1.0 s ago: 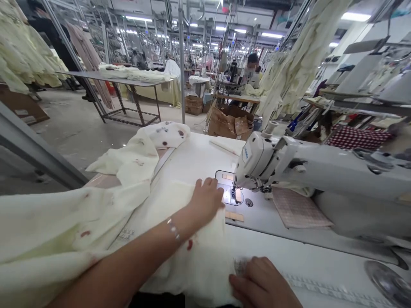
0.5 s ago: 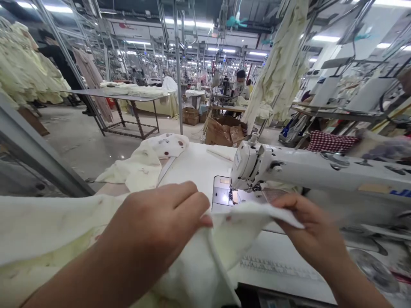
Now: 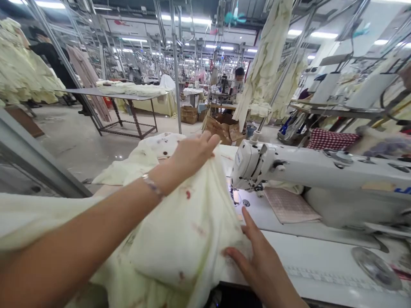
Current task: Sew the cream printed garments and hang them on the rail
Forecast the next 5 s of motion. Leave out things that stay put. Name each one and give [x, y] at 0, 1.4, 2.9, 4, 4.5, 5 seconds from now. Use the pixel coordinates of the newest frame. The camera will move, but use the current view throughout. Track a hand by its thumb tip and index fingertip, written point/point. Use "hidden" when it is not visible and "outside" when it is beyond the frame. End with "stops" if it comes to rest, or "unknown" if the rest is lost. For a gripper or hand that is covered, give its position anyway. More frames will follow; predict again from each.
cream printed garment: [183, 227] [194, 238] [191, 206] [190, 192] [179, 209] [176, 207]
left hand: [210, 154]/[209, 148] [230, 207]/[228, 208] [231, 211]/[232, 213] unknown
right hand: [236, 250]/[245, 215] [241, 259]/[231, 261] [244, 236]/[234, 237] [179, 244]/[167, 219] [225, 228]/[218, 211] [248, 251]/[240, 251]

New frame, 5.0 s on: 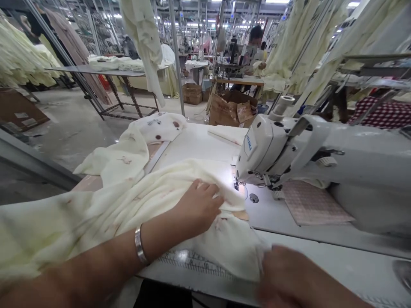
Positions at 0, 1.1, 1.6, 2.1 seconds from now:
cream printed garment: [164, 205] [165, 207] [164, 190] [172, 203]
left hand: [221, 211]/[222, 204] [238, 236]/[243, 224] [230, 211]/[234, 203] [212, 207]/[219, 193]
right hand: [254, 272]/[243, 266] [256, 198]/[256, 203] unknown

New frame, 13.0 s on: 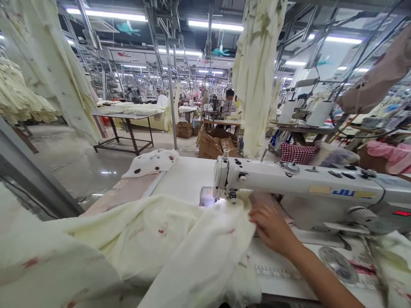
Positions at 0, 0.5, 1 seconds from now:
cream printed garment: [170, 248] [187, 244] [190, 244]
right hand: [257, 226]/[250, 225] outside/[278, 294] [272, 257]/[260, 242]

